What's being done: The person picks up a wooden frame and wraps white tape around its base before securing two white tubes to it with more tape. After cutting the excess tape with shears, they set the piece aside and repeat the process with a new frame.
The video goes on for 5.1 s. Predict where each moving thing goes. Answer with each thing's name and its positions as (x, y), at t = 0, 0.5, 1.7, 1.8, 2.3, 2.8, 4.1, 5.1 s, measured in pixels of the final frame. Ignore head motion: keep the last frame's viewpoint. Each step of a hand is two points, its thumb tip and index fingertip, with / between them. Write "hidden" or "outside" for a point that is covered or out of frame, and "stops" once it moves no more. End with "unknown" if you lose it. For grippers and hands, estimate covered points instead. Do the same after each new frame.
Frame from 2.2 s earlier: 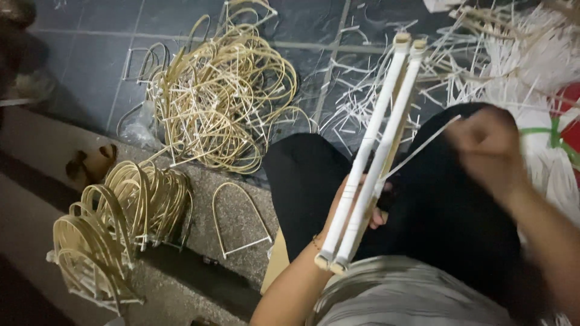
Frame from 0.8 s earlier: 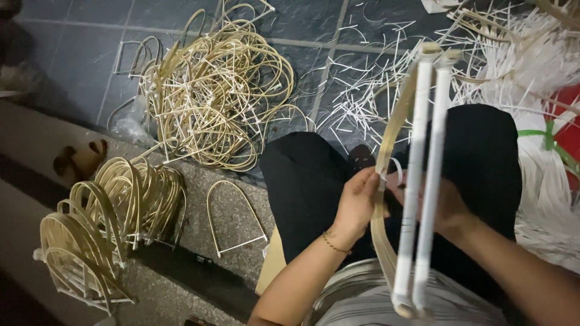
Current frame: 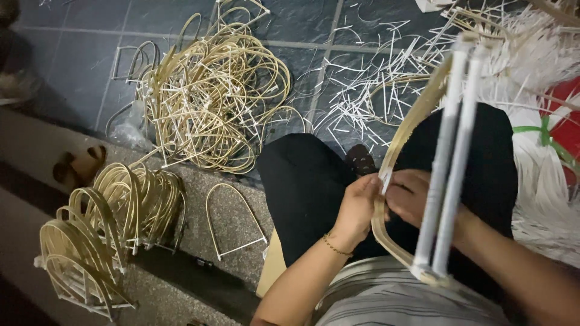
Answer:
U-shaped bamboo frame with white crossbars: (421, 168) (380, 140) (343, 136) (340, 136) (330, 144) (338, 139) (391, 177) (384, 174)
white binding strip: (386, 181) (389, 186) (445, 159) (440, 161) (445, 150) (448, 149) hidden hidden
green-handled shears: hidden hidden (477, 283) (479, 289) (478, 257) (470, 241) (501, 240) (498, 216)
left hand: (377, 179)/(390, 182) (370, 182)/(391, 189) (405, 177)/(409, 187) (399, 178)/(407, 186) (405, 181)/(414, 163) (402, 182)/(412, 163) (331, 165)/(333, 129) (323, 155)/(326, 130)
right hand: (391, 196)/(390, 189) (417, 182)/(412, 174) (484, 316)/(494, 291) (490, 314)/(496, 297) (474, 275)/(486, 235) (455, 260)/(477, 218) (521, 243)/(480, 247) (494, 244)/(491, 231)

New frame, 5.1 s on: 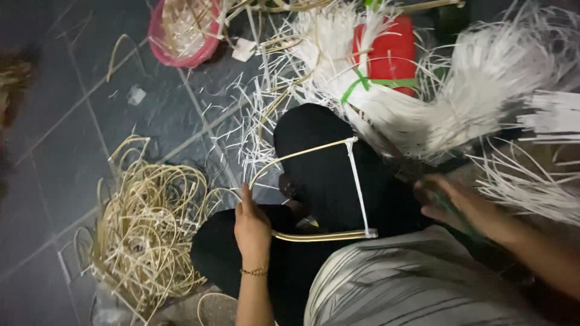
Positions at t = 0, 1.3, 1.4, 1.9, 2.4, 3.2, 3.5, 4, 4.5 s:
U-shaped bamboo frame with white crossbars: (313, 193) (321, 200) (322, 201) (286, 218) (288, 218) (294, 217) (276, 230) (292, 224) (267, 241)
green-handled shears: (417, 177) (422, 179) (432, 183) (457, 236) hidden hidden hidden hidden hidden
white binding strip: hidden hidden hidden hidden (529, 183) (303, 156) (326, 178) (306, 271) (326, 239)
left hand: (254, 206)/(243, 184) (262, 216)/(249, 191) (259, 218)/(248, 193) (216, 268)/(220, 256) unknown
right hand: (426, 202)/(422, 191) (420, 190)/(433, 165) (433, 197)/(444, 180) (482, 215)/(482, 214) (460, 161)/(463, 156) (298, 172)/(294, 171) (295, 212)/(293, 210) (292, 258)/(289, 257) (276, 249)/(273, 241)

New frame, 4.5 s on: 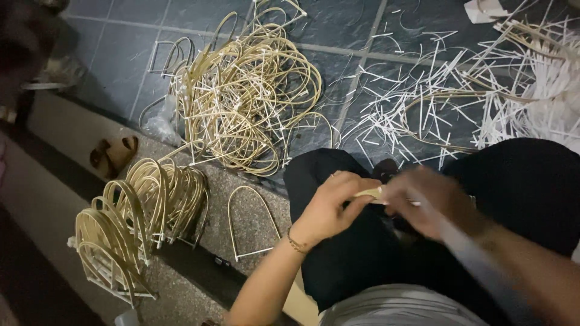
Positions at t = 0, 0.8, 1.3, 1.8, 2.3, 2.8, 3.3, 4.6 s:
U-shaped bamboo frame with white crossbars: (376, 193) (413, 193) (412, 200) (394, 195) (407, 200) (400, 194) (402, 202) (404, 155)
white binding strip: (449, 231) (387, 200) (392, 173) (387, 223) (390, 178) (388, 223) (389, 160) (376, 187)
left hand: (371, 202)/(377, 186) (382, 199)/(386, 187) (387, 214)/(391, 194) (378, 205)/(383, 193) (385, 214)/(386, 195) (379, 203)/(381, 193) (383, 216)/(383, 198) (371, 180)/(385, 189)
right hand: (382, 205)/(385, 197) (391, 222)/(385, 219) (385, 162)/(390, 175) (406, 206)/(398, 192) (387, 172)/(395, 182) (399, 215)/(396, 207) (383, 174)/(392, 182) (398, 171)/(401, 159)

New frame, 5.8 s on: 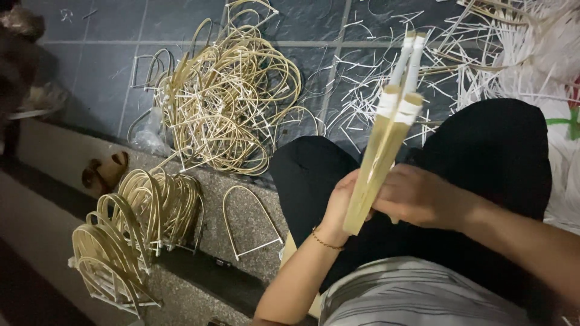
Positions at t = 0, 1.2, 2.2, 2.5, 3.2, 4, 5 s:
U-shaped bamboo frame with white crossbars: (385, 140) (350, 141) (347, 136) (357, 108) (324, 150) (358, 182) (367, 189)
green-handled shears: hidden (489, 286) (494, 250) (502, 292) (503, 312) hidden hidden
white binding strip: hidden hidden hidden hidden hidden (477, 122) (406, 243)
left hand: (364, 178)/(376, 176) (420, 173)/(424, 166) (419, 174)/(417, 166) (323, 149)/(329, 150) (292, 170)/(291, 151) (314, 181)/(318, 177) (349, 205)/(346, 190)
right hand: (385, 213)/(372, 204) (504, 290)/(512, 280) (476, 267)/(505, 240) (516, 303)/(518, 286) outside (484, 127)/(484, 112) (366, 222)/(364, 220)

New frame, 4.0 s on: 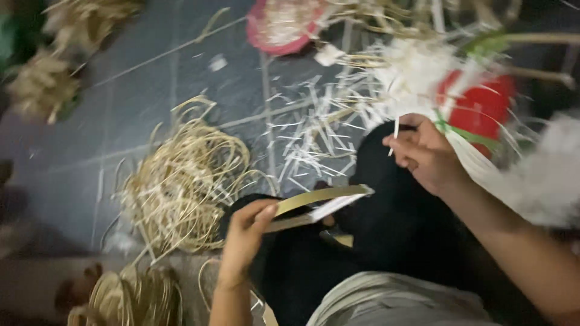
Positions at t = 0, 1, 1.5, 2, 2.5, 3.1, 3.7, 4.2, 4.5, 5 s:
U-shaped bamboo frame with white crossbars: (313, 204) (319, 208) (317, 210) (324, 211) (323, 207) (324, 213) (327, 208) (327, 215) (318, 213) (326, 221)
white binding strip: (395, 136) (360, 250) (342, 270) (307, 196) (317, 243) (310, 188) (324, 234) (306, 176) (314, 225) (310, 184)
left hand: (272, 209)/(278, 206) (306, 225)/(303, 213) (302, 223)/(299, 208) (308, 228)/(302, 213) (308, 218)/(308, 210) (311, 231)/(303, 211) (309, 220)/(309, 211) (315, 230)/(310, 211) (310, 226)/(310, 213) (316, 235)/(309, 219)
right hand: (401, 139)/(399, 127) (325, 239)/(322, 237) (316, 231)/(313, 227) (307, 199)/(318, 202) (319, 239)/(309, 239) (302, 187)/(313, 196) (325, 239)/(320, 236) (311, 197)/(323, 201) (326, 208)/(330, 206) (311, 196)/(322, 200)

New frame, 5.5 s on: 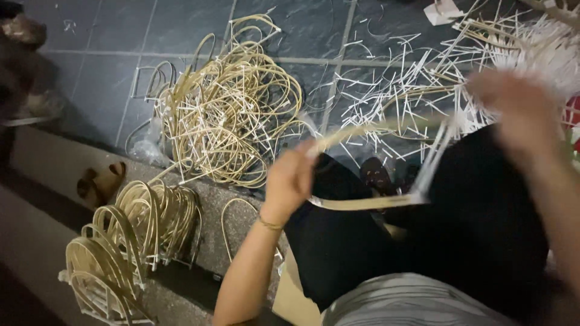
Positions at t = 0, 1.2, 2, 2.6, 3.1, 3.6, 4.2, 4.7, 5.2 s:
U-shaped bamboo frame with white crossbars: (376, 165) (396, 144) (388, 144) (385, 149) (373, 142) (379, 137) (364, 130) (335, 129) (336, 154)
white binding strip: (310, 131) (373, 178) (370, 178) hidden hidden (378, 175) (383, 176) (408, 200) (439, 216)
left hand: (322, 164)/(323, 153) (363, 178)/(374, 182) (363, 177)/(376, 178) (363, 176)/(377, 180) (361, 176)/(372, 171) (364, 183)/(375, 180) (368, 175)/(376, 184) (382, 162)/(397, 163) (395, 173)/(396, 167)
right hand: (460, 107)/(446, 94) (382, 174)/(383, 163) (382, 176)/(381, 157) (384, 180)/(383, 171) (384, 182)/(385, 171) (381, 204)/(377, 198) (388, 216)/(385, 209) (506, 264)/(506, 258) outside

